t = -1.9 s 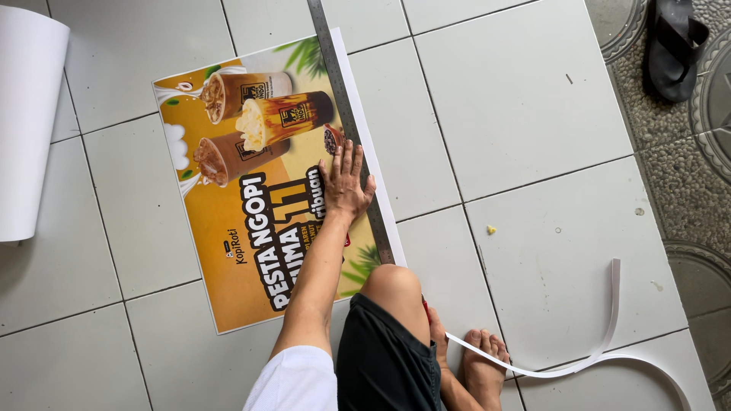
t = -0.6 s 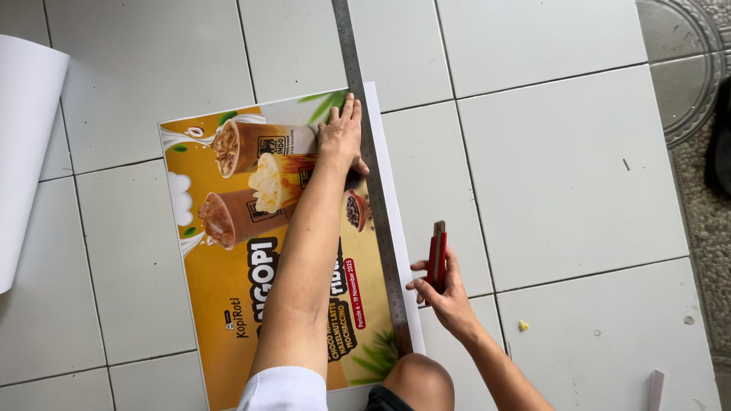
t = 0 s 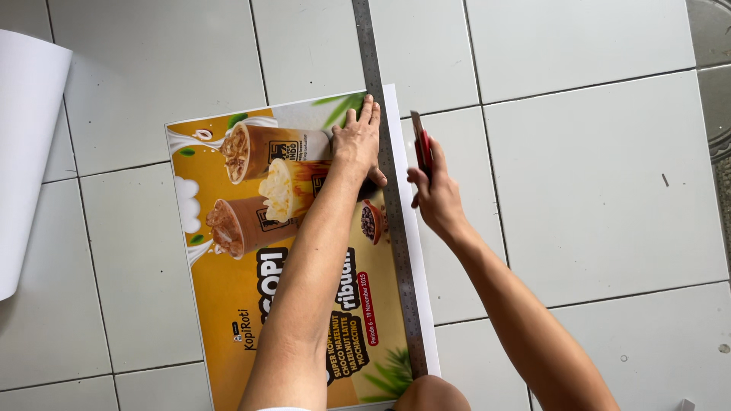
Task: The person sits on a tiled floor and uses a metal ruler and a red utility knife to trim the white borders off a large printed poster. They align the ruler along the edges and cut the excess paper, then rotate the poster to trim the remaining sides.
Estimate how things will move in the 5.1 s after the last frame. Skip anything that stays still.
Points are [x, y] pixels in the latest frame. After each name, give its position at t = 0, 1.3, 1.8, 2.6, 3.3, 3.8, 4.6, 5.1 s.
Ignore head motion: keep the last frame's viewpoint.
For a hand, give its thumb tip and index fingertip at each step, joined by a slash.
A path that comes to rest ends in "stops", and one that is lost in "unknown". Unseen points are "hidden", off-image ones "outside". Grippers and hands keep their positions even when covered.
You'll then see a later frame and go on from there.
red utility knife: [424, 148] [385, 124] [403, 218] [413, 197] [386, 109] [394, 171] [411, 254] [414, 263]
left hand: [385, 188]/[376, 106] [361, 164]/[375, 106] [384, 191]/[375, 109] [378, 182]/[376, 115] [364, 160]/[378, 109] [373, 172]/[375, 110] [386, 179]/[383, 162] [399, 266]/[391, 192]
right hand: [411, 168]/[432, 138] [376, 147]/[381, 111] [397, 233]/[400, 199] [410, 218]/[413, 186] [384, 137]/[384, 95] [381, 183]/[393, 158] [407, 273]/[411, 236] [410, 282]/[412, 244]

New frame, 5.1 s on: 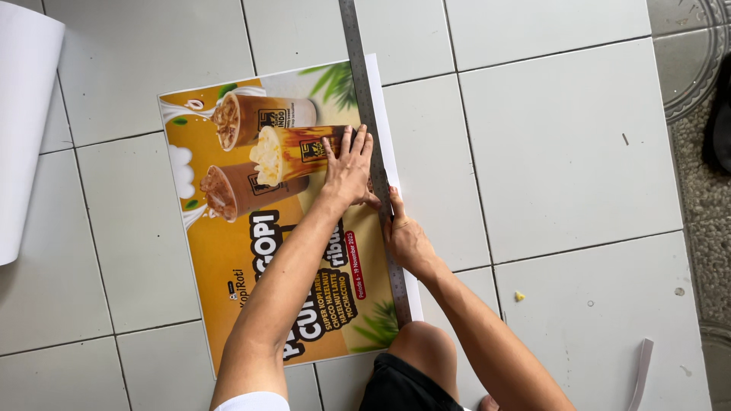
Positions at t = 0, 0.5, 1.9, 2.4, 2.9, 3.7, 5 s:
red utility knife: [392, 202] [393, 211] [417, 338] [422, 356] [421, 361] outside [458, 378]
left hand: [379, 208]/[370, 140] [372, 256]/[382, 202] [403, 306]/[387, 227] [400, 305]/[395, 279] [399, 380]/[398, 308] [415, 410]/[398, 321] [413, 407]/[398, 318]
right hand: [388, 219]/[390, 185] [391, 230]/[392, 194] [413, 352]/[412, 314] [418, 375]/[418, 336] [417, 381]/[417, 344] outside [424, 400]/[457, 377]

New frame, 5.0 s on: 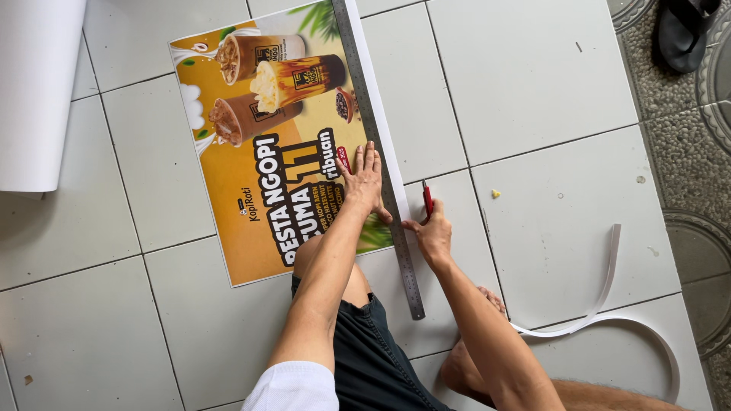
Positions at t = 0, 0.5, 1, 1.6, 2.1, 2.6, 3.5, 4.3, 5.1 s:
red utility knife: [428, 201] [408, 179] [390, 173] [395, 199] [412, 271] [435, 227] [417, 164] [375, 96] [384, 159]
left hand: [392, 223]/[376, 154] [391, 220]/[376, 152] [373, 207]/[375, 152] [382, 216]/[375, 152] [392, 223]/[376, 154] [393, 227]/[376, 158] [384, 185]/[377, 153] [364, 134]/[362, 91] [369, 138]/[361, 92]
right hand: [402, 221]/[428, 203] [406, 198]/[413, 173] [388, 186]/[394, 161] [391, 209]/[395, 196] [412, 283]/[417, 267] [415, 241]/[435, 221] [391, 185]/[417, 166] [371, 108]/[378, 95] [382, 167]/[386, 164]

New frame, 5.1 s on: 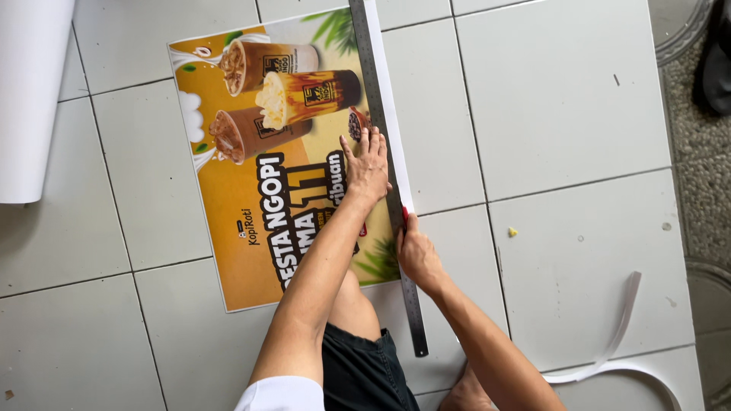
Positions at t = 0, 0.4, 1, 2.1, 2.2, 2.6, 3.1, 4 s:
red utility knife: [404, 219] [429, 243] [436, 180] [413, 126] [411, 100] outside outside [382, 83]
left hand: [387, 190]/[382, 138] [389, 194]/[382, 142] [388, 188]/[382, 136] [376, 106]/[358, 33] [376, 105]/[359, 33] [354, 74]/[359, 20] [373, 98]/[360, 29] [371, 98]/[360, 26]
right hand: [402, 229]/[405, 224] [423, 257]/[427, 238] [406, 203]/[436, 180] [392, 139]/[415, 122] [394, 119]/[413, 96] [371, 10]/outside [357, 9]/outside [377, 93]/[382, 70]

